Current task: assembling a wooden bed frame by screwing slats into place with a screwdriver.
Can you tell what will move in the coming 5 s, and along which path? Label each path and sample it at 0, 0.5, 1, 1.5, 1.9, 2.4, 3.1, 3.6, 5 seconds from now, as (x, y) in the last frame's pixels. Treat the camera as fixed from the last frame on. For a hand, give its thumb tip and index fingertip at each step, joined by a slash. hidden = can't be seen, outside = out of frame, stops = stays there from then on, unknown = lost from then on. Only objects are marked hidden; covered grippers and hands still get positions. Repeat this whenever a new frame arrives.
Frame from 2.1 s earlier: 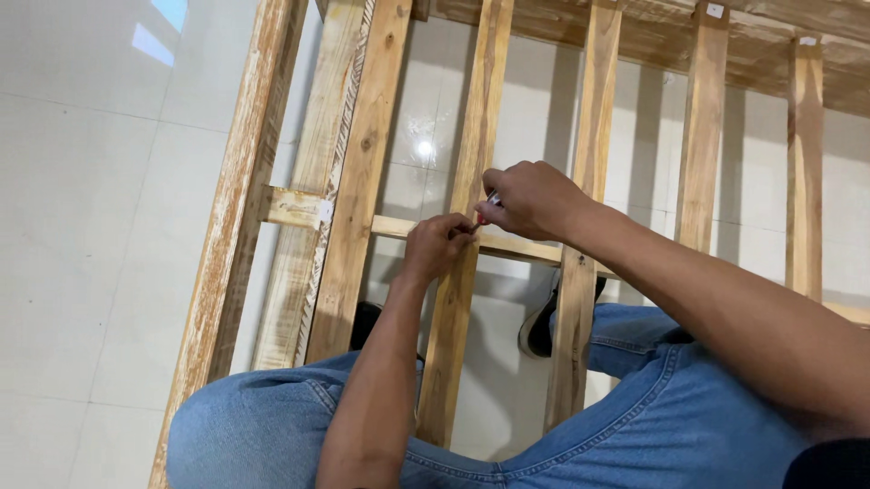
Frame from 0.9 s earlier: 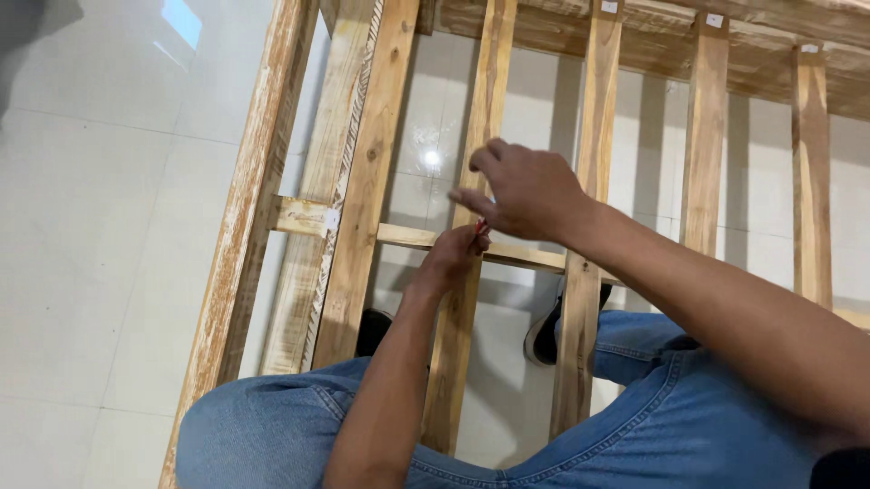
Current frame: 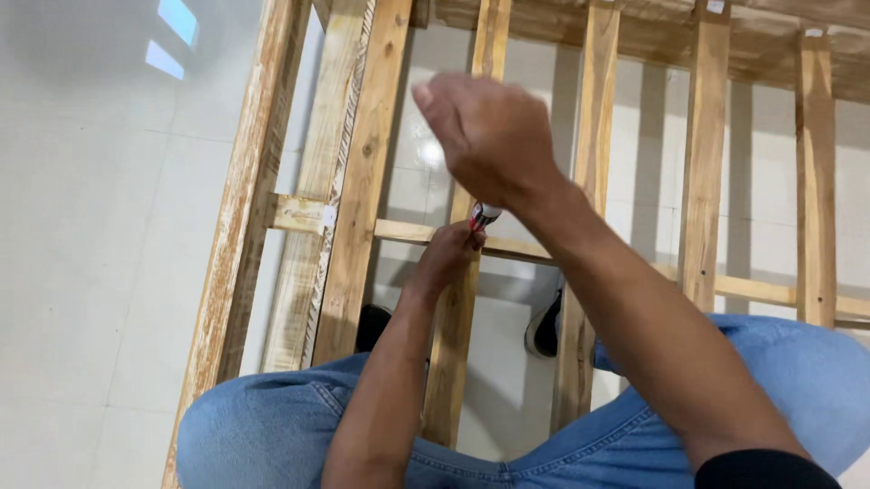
left hand: (483, 234)/(478, 248) (474, 236)/(468, 249) (479, 235)/(477, 249) (478, 239)/(482, 224) stops
right hand: (426, 89)/(434, 125) (429, 58)/(455, 110) (502, 222)/(482, 203) (472, 215)/(499, 199) (487, 220)/(497, 201) (481, 225)/(489, 198) (472, 205)/(501, 193) (481, 222)/(486, 197) (490, 215)/(487, 181)

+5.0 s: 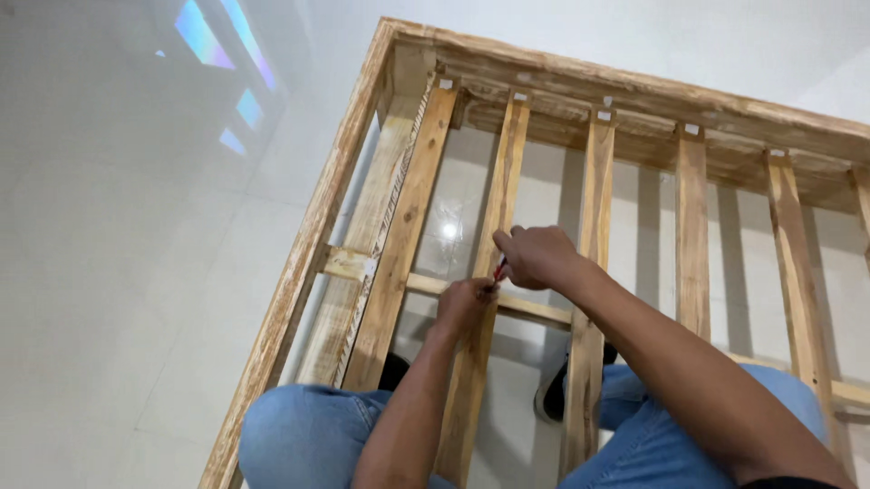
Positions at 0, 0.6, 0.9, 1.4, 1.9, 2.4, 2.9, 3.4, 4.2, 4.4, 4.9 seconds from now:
red, white and blue screwdriver: (500, 269) (497, 272) (496, 272) (509, 271) (505, 274) (509, 291) (514, 288) (522, 292) stops
metal screw: hidden hidden hidden hidden hidden (490, 299) (497, 299) (511, 303) (504, 303) stops
right hand: (506, 269)/(505, 244) (496, 264)/(513, 253) (491, 265)/(510, 254) (511, 267)/(525, 252) (510, 276)/(515, 259) (506, 295)/(515, 281) (506, 285)/(517, 277) (523, 289)/(524, 287) (518, 286)/(531, 291) (532, 294)/(524, 285) (522, 299)/(516, 280)

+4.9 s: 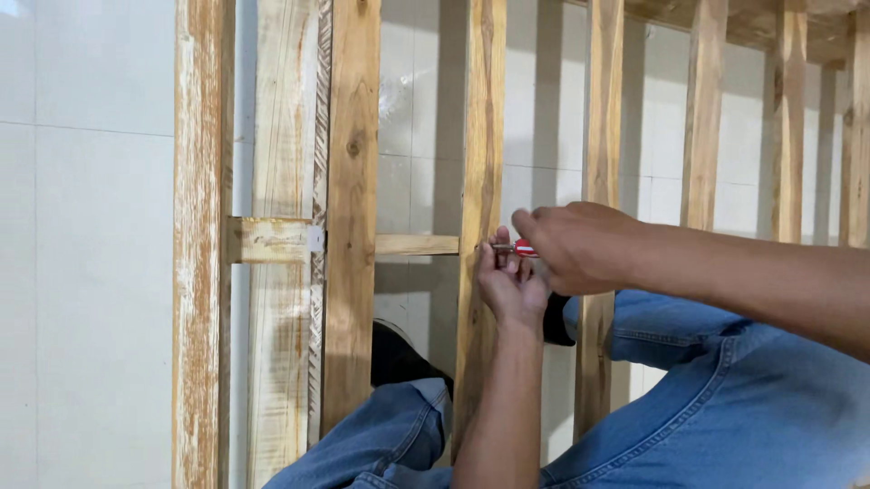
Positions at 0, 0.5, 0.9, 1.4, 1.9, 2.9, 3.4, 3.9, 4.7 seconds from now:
red, white and blue screwdriver: (525, 249) (518, 248) (513, 241) (512, 239) (515, 242) (503, 245) stops
right hand: (552, 271)/(533, 238) (539, 264)/(540, 244) (532, 256)/(534, 234) (530, 245)/(538, 233) (531, 249)/(545, 245) (534, 266)/(536, 256) (534, 262)/(532, 255) (535, 253)/(525, 242) (527, 259)/(526, 241)

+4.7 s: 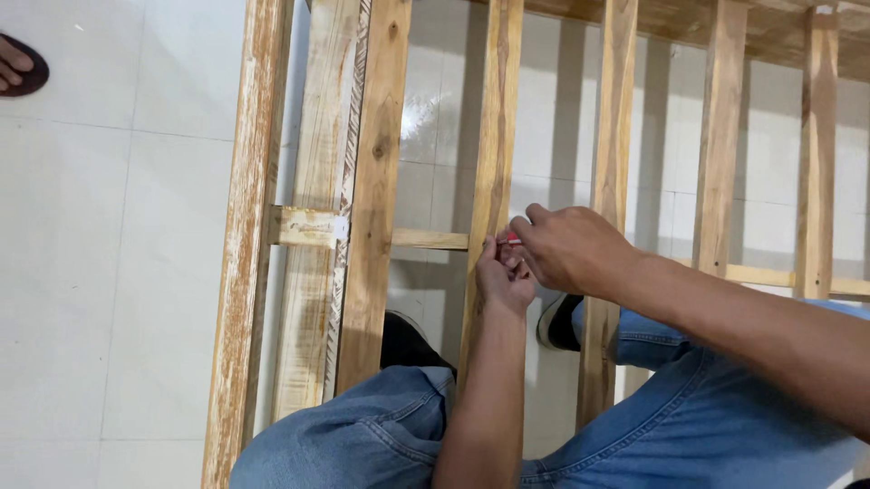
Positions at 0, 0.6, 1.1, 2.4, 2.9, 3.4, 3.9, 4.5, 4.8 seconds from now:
red, white and blue screwdriver: (511, 239) (511, 243) (513, 245) (523, 240) (531, 244) (522, 242) (505, 247) stops
left hand: (489, 234)/(505, 234) (492, 261)/(503, 224) (522, 251)/(530, 241) (501, 249)/(498, 245) (504, 250)/(499, 243) (506, 250)/(501, 244) (502, 254)/(500, 245) (514, 248)/(517, 243) (515, 246)/(518, 240)
right hand: (529, 254)/(530, 237) (522, 252)/(531, 240) (524, 242)/(532, 227) (547, 251)/(538, 234) (543, 261)/(552, 233) (545, 250)/(534, 233) (545, 253)/(531, 242) (537, 250)/(530, 237) (531, 255)/(537, 246)

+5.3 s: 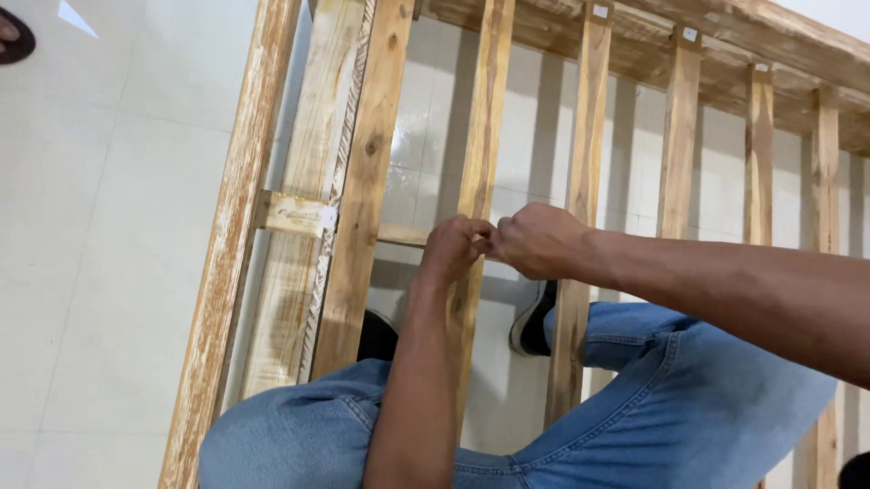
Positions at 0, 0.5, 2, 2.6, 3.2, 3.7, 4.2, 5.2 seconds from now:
red, white and blue screwdriver: (489, 238) (490, 236) (505, 242) (511, 243) (504, 239) (506, 242) (495, 244) (502, 237)
left hand: (491, 245)/(498, 242) (495, 240)/(500, 238) (507, 255)/(511, 247) (499, 250)/(509, 248) (476, 253)/(487, 239) (487, 254)/(489, 240) (493, 245)/(497, 243) (496, 244)/(502, 236)
right hand: (512, 245)/(520, 242) (514, 248)/(529, 238) (510, 244)/(540, 253) (504, 255)/(543, 261) (522, 246)/(516, 230) (519, 249)/(521, 238) (524, 251)/(537, 248) (506, 237)/(532, 250)

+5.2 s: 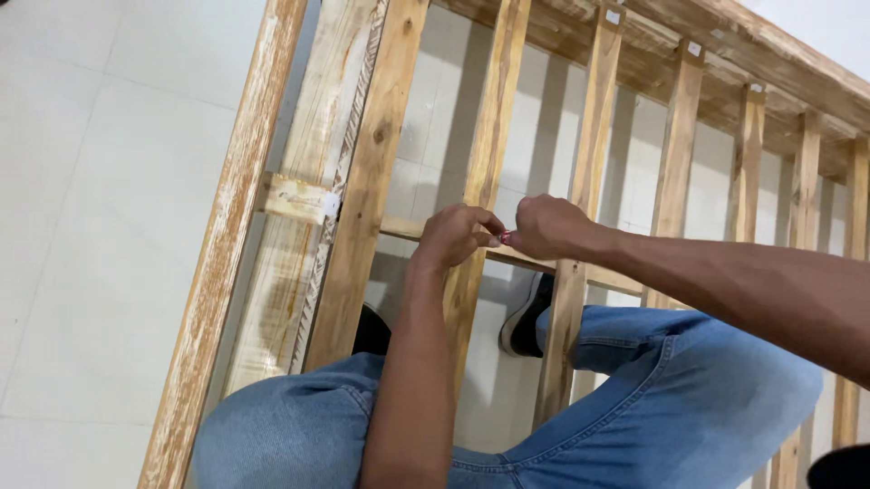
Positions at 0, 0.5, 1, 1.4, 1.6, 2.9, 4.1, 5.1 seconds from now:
left hand: (499, 243)/(505, 235) (498, 240)/(504, 236) (498, 239)/(500, 235) (499, 240)/(505, 238) (492, 230)/(505, 233) (496, 236)/(504, 241) (475, 239)/(475, 240) (506, 240)/(498, 233)
right hand: (510, 236)/(536, 251) (508, 246)/(535, 247) (506, 237)/(537, 246) (529, 237)/(540, 238) (506, 236)/(528, 237) (522, 246)/(509, 227) (491, 204)/(485, 191) (518, 219)/(488, 190)

